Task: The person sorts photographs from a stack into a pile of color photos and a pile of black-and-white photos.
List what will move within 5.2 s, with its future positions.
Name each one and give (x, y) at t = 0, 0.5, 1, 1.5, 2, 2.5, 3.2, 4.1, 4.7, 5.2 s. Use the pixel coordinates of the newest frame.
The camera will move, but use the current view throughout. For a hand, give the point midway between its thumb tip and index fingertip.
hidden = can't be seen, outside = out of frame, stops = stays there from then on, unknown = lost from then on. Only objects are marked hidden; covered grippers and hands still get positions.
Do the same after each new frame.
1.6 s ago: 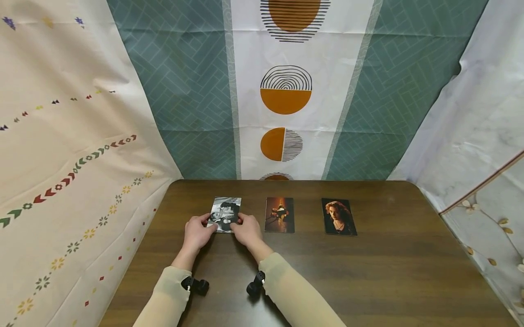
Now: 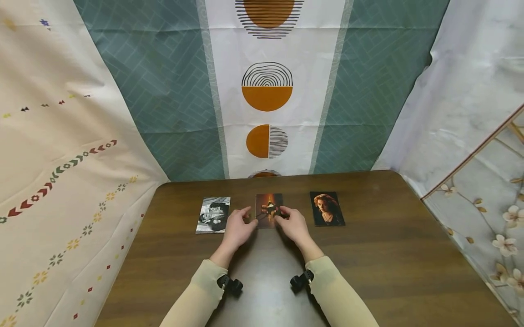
orange and dark color photo: (269, 210) (269, 210) (269, 210) (268, 210) (269, 210) (268, 210) (275, 205) (320, 204) (328, 207) (327, 208)
left hand: (251, 215) (252, 217) (253, 217) (255, 217) (256, 218) (254, 215) (260, 212) (307, 214) (316, 215) (315, 214)
right hand: (275, 212) (275, 214) (278, 214) (276, 213) (278, 212) (277, 211) (285, 209) (332, 208) (340, 210) (339, 210)

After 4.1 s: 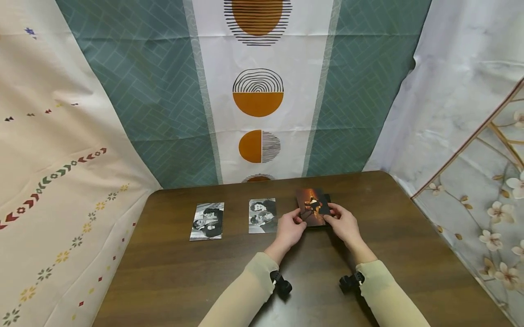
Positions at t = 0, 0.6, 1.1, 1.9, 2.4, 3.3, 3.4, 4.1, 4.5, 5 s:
left hand: (300, 217) (309, 218) (309, 217) (308, 216) (308, 217) (283, 218) (277, 218) (253, 219) (247, 221) (246, 221)
right hand: (325, 210) (333, 212) (332, 212) (331, 212) (332, 212) (317, 211) (312, 212) (294, 216) (284, 217) (276, 216)

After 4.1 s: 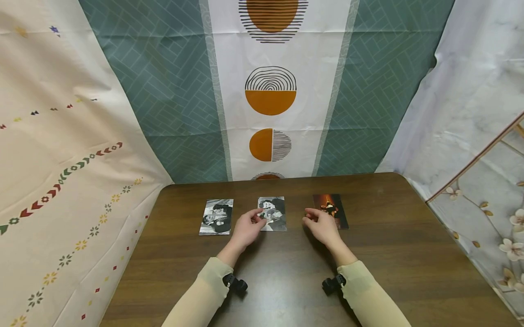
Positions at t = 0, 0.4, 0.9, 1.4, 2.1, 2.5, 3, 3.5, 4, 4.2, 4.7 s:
lighter black-and-white photo: (272, 213) (272, 213) (272, 213) (272, 213) (270, 214) (270, 212) (269, 213) (269, 214) (258, 212) (249, 211) (225, 213)
left hand: (262, 217) (255, 218) (255, 219) (256, 219) (256, 221) (256, 220) (254, 218) (254, 218) (243, 216) (235, 215) (211, 217)
right hand: (303, 215) (293, 216) (284, 215) (283, 216) (280, 217) (279, 217) (279, 218) (278, 218) (267, 217) (259, 217) (235, 219)

